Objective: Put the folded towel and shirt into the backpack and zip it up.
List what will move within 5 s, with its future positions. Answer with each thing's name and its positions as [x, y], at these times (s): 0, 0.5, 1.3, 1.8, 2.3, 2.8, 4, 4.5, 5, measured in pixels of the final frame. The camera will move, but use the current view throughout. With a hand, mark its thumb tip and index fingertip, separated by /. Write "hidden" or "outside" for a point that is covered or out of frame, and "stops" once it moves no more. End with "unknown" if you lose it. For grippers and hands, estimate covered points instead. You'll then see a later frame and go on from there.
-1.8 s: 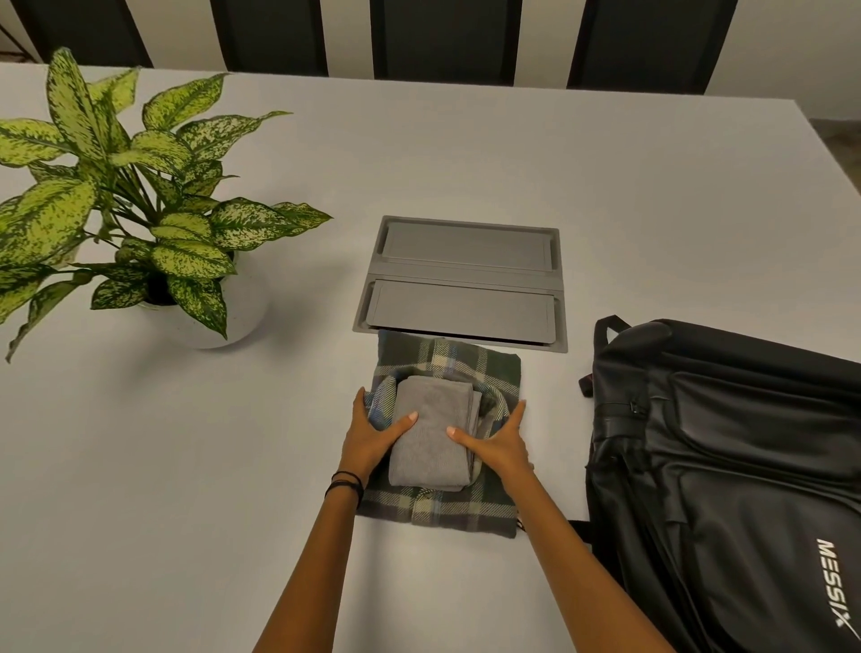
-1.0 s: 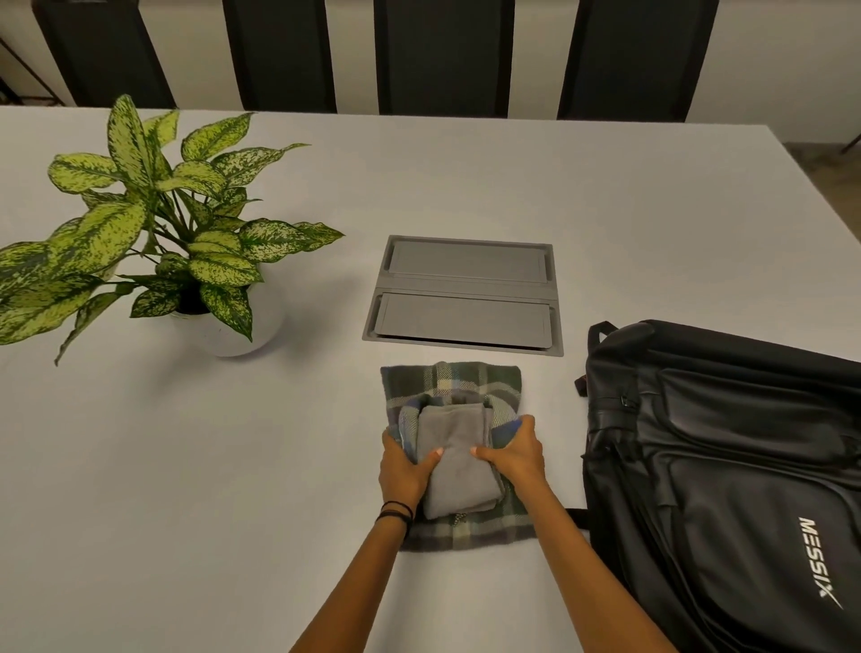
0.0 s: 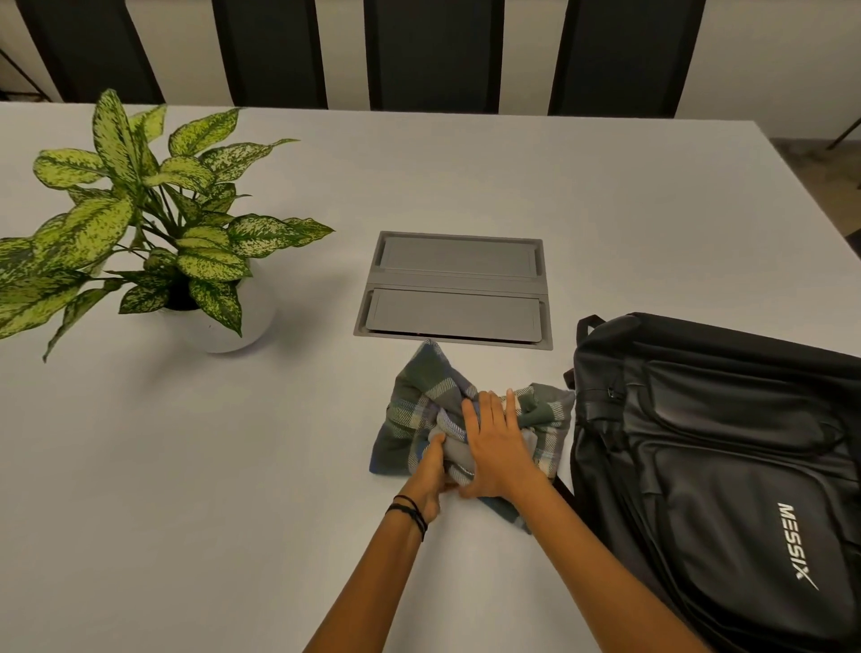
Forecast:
folded plaid shirt and gray towel bundle: [465, 436] [467, 428] [467, 425] [487, 400] [582, 408] [835, 498] outside outside outside
black Messix backpack: [720, 482] [720, 482] [720, 482] [720, 482] [720, 482] [720, 482] [720, 482] [698, 477] [706, 479]
left hand: [441, 432]/[445, 447] [437, 427]/[441, 444] [427, 437]/[457, 442] [439, 424]/[464, 420] [519, 445]/[546, 432] [734, 566]/[722, 509] outside/[814, 651] outside/[847, 633] [821, 646]/[817, 611]
right hand: [454, 487]/[471, 397] [455, 466]/[475, 381] [437, 469]/[488, 404] [456, 451]/[516, 388] [539, 453]/[644, 398] [755, 542]/outside outside outside outside

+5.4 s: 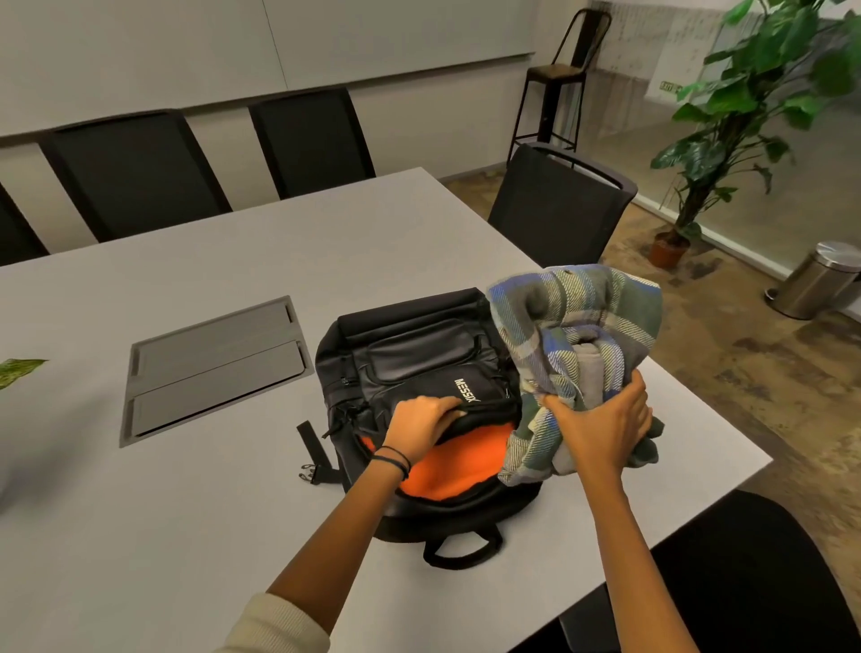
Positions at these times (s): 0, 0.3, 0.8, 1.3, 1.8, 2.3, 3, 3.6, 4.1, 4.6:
folded plaid shirt and gray towel bundle: [579, 364] [563, 359] [493, 377] [444, 393] [443, 407] [442, 421] [428, 420] [444, 434] stops
black Messix backpack: [428, 409] [428, 412] [427, 408] [424, 396] [419, 392] [415, 378] [413, 380] [417, 387] [417, 395] [417, 397]
left hand: [462, 405]/[460, 396] [442, 352]/[438, 349] [416, 285]/[413, 290] [413, 255]/[413, 258] [427, 274]/[427, 275] [436, 278]/[437, 275] [419, 287]/[418, 282] [428, 307]/[426, 296] [428, 322]/[431, 312] [436, 347]/[439, 338]
right hand: [543, 392]/[627, 367] [525, 390]/[606, 366] [461, 411]/[534, 376] [420, 426]/[485, 387] [416, 416]/[475, 379] [402, 408]/[453, 380] [412, 395]/[460, 361] [479, 403]/[501, 413] [506, 431]/[511, 435] [507, 453]/[520, 428]

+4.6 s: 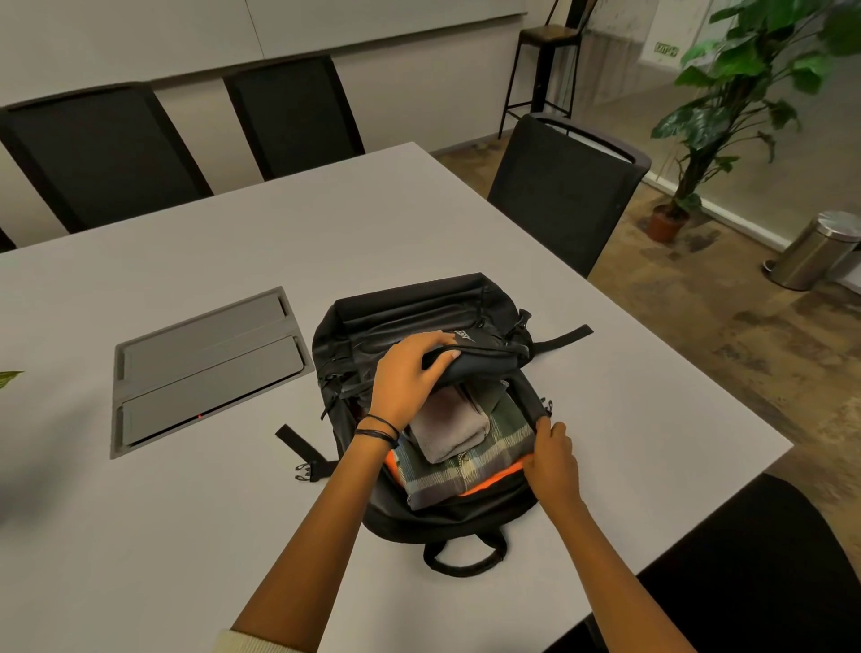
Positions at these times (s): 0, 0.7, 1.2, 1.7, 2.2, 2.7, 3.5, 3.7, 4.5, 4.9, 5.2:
left hand: [455, 351]/[456, 339] [456, 361]/[460, 353] [456, 372]/[458, 366] [455, 368]/[459, 363] [453, 394]/[449, 391] [453, 380]/[450, 380] [430, 386]/[445, 391] [433, 389]/[447, 387] [427, 383]/[433, 387] [428, 374]/[427, 373] [427, 372]/[425, 370]
right hand: [526, 452]/[538, 426] [542, 441]/[545, 436] [543, 445]/[546, 447] [549, 433]/[555, 444] [559, 415]/[559, 427] [529, 427]/[534, 433] [471, 557]/[463, 529] [471, 559]/[465, 527] [474, 482]/[473, 487] [474, 486]/[459, 482] [441, 493]/[443, 489]

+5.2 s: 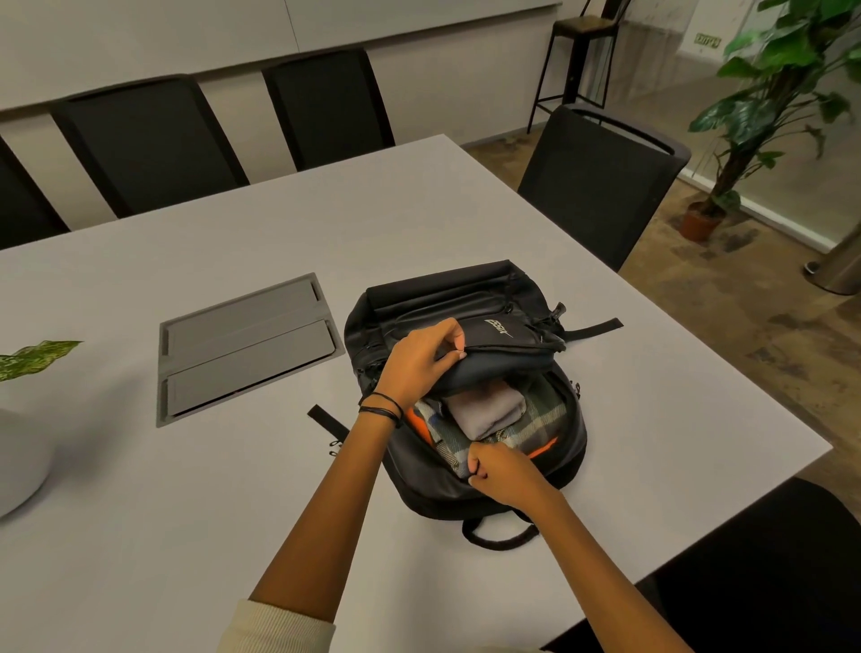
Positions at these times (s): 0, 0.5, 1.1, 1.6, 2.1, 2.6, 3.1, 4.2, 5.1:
folded plaid shirt and gray towel bundle: [490, 417] [490, 417] [494, 415] [505, 438] [505, 438] hidden hidden hidden hidden
left hand: [462, 352]/[460, 350] [464, 351]/[461, 349] [466, 358]/[465, 357] [471, 391]/[472, 390] [482, 444]/[497, 420] [462, 440]/[464, 433] [368, 400]/[365, 390] [373, 387]/[368, 390] [370, 391]/[371, 393]
right hand: [469, 472]/[471, 468] [473, 469]/[469, 463] [451, 447]/[457, 407] [479, 433]/[468, 416] [572, 390]/[566, 378] [520, 407]/[505, 400] [444, 401]/[445, 371] [449, 407]/[449, 378] [450, 408]/[449, 381]

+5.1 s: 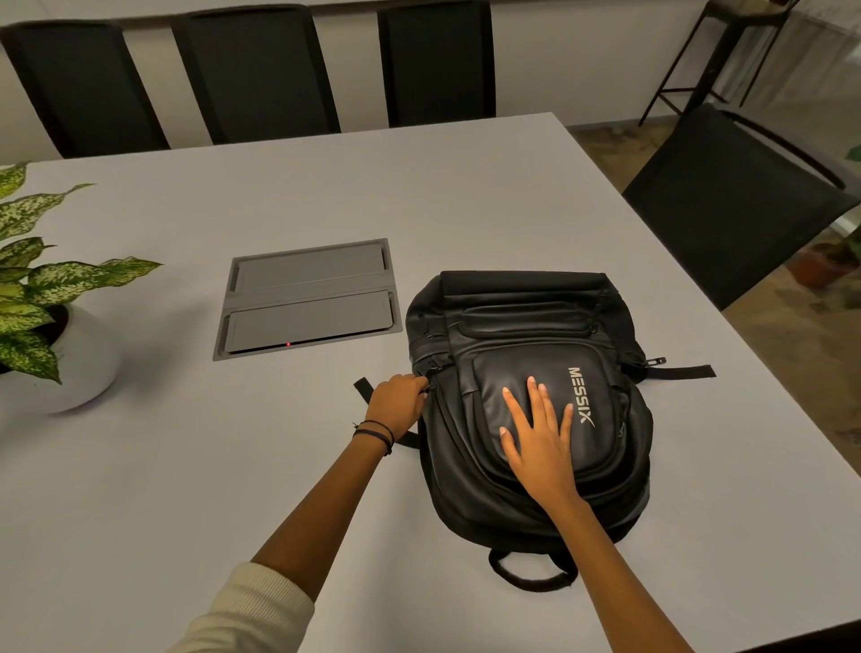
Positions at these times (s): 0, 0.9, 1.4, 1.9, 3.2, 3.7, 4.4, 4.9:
left hand: [425, 385]/[423, 386] [439, 432]/[438, 431] [444, 452]/[444, 448] [447, 414]/[441, 436] [437, 418]/[437, 430] [489, 432]/[509, 421] [457, 468]/[480, 452] [466, 462]/[472, 459]
right hand: [506, 427]/[511, 396] [503, 423]/[502, 390] [441, 470]/[446, 455] [441, 451]/[440, 446] [473, 472]/[471, 476] [477, 487]/[474, 484] [481, 487]/[484, 496] [518, 515]/[522, 524]

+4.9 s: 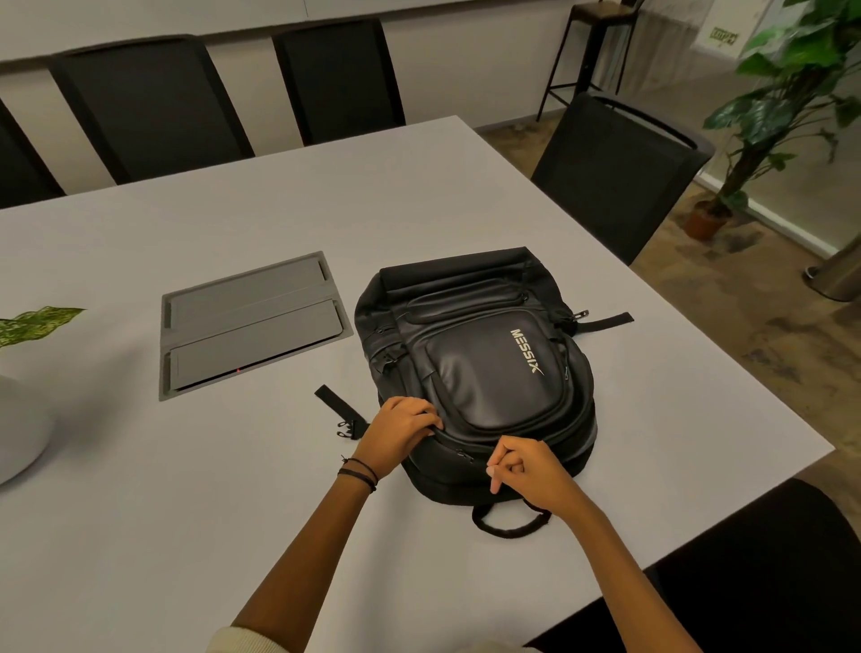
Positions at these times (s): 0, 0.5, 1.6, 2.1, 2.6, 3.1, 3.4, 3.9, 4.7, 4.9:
left hand: [434, 432]/[439, 429] [443, 442]/[450, 436] [470, 446]/[467, 443] [474, 446]/[470, 440] [530, 458]/[547, 419] [531, 464]/[544, 434] [533, 456]/[545, 440] [540, 441]/[548, 427] [554, 464]/[560, 437] [560, 456]/[557, 441]
right hand: [488, 466]/[492, 472] [509, 476]/[512, 476] [491, 476]/[503, 483] [541, 466]/[554, 477] [563, 456]/[570, 463] [554, 459]/[565, 466] [551, 464]/[565, 470] [583, 437]/[596, 454] [604, 409]/[598, 420] [600, 421]/[602, 424]

